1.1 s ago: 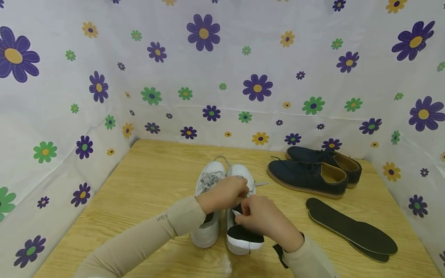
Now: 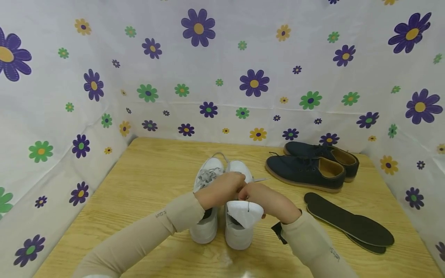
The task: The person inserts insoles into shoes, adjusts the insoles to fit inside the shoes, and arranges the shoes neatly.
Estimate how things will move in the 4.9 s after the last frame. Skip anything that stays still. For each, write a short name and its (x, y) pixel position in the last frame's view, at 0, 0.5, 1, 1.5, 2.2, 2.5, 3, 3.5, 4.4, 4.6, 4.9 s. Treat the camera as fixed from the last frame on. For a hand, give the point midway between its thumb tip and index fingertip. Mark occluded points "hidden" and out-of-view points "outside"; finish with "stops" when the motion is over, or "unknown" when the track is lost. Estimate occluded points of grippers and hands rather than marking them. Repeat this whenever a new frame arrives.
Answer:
black insole with white underside: (243, 213) (238, 214) (236, 217) (238, 227) (239, 209) (238, 208) (233, 211) stops
right hand: (237, 201) (231, 201) (232, 203) (229, 207) (226, 230) (229, 226) (231, 216) (224, 222) (227, 217) stops

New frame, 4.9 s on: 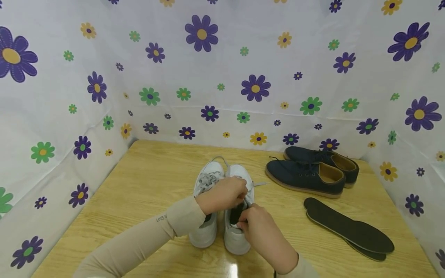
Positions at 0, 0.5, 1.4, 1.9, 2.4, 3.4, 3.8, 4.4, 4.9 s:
white sneaker: (205, 209) (205, 209) (205, 209) (205, 209) (205, 209) (207, 200) (201, 194) (198, 190) (199, 186)
white sneaker: (239, 205) (240, 205) (240, 205) (240, 204) (241, 203) (238, 203) (230, 198) (227, 196) (227, 195)
black insole with white underside: (236, 215) (237, 215) (235, 214) (237, 206) (244, 205) (233, 193) stops
left hand: (232, 195) (233, 195) (233, 195) (233, 195) (233, 192) (198, 225) (190, 217) (186, 212) (201, 207)
right hand: (230, 221) (229, 221) (234, 218) (238, 219) (238, 219) (234, 216) (225, 210) (223, 208) (301, 178)

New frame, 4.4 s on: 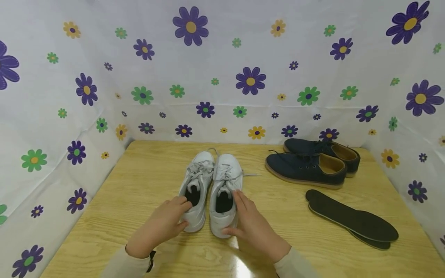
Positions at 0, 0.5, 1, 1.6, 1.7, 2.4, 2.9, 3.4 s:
navy lace-up shoe: (306, 169) (306, 169) (304, 168) (294, 173) (291, 176) (274, 183) (264, 187) (258, 189)
left hand: (186, 212) (199, 206) (202, 207) (201, 209) (202, 209) (203, 212) (214, 217) (217, 218)
right hand: (223, 206) (300, 171) (314, 175) (293, 178) (287, 182) (257, 197) (244, 202) (241, 203)

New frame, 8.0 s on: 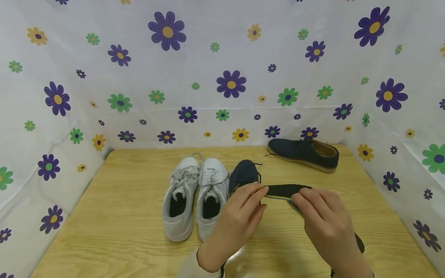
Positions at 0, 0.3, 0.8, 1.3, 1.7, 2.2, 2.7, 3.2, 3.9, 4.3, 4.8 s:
navy lace-up shoe: (244, 178) (244, 178) (244, 178) (244, 178) (244, 178) (244, 178) (244, 178) (244, 178) (247, 200) (246, 198) (245, 196)
dark insole with green edge: (284, 192) (274, 197) (231, 177) (238, 177) (258, 181) (262, 199) (260, 194) (270, 191) (285, 229) (276, 239) (260, 228)
left hand: (257, 192) (251, 193) (221, 175) (216, 170) (191, 161) (231, 193) (230, 191) (247, 183) (235, 188) (238, 187) (235, 184)
right hand: (288, 193) (265, 204) (265, 174) (255, 181) (272, 180) (272, 191) (275, 181) (249, 184) (267, 207) (255, 216) (245, 208)

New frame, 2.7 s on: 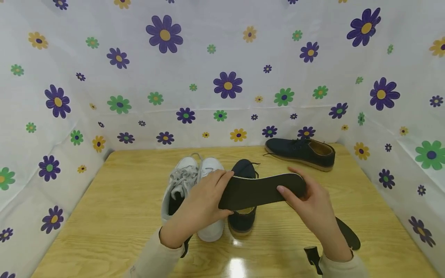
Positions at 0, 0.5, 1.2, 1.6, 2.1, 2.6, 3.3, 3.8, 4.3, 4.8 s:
navy lace-up shoe: (243, 207) (243, 207) (243, 198) (243, 196) stops
dark insole with green edge: (256, 192) (266, 189) (280, 226) (272, 236) (257, 226) (248, 218) (248, 228) (243, 222) (236, 209) (237, 209)
left hand: (226, 189) (243, 182) (232, 187) (235, 186) (232, 183) stops
right hand: (270, 179) (245, 182) (263, 205) (251, 213) (242, 206) (237, 198) (229, 207) (232, 210) (231, 206) (233, 215)

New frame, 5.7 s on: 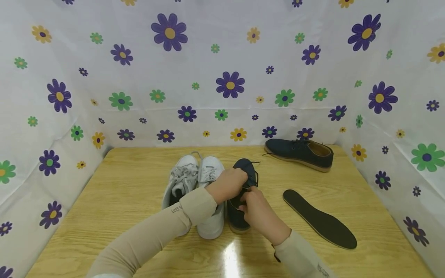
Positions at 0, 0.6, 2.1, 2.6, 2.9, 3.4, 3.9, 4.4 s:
navy lace-up shoe: (299, 154) (299, 154) (299, 154) (299, 154) (299, 154) (298, 153) (293, 157) (284, 160)
dark insole with green edge: (237, 208) (235, 208) (243, 201) stops
dark insole with green edge: (321, 219) (321, 219) hidden hidden (320, 206) stops
left hand: (234, 181) (234, 181) (235, 184) (232, 189) (229, 194) (213, 198) (213, 204) (212, 206)
right hand: (232, 203) (230, 213) unknown

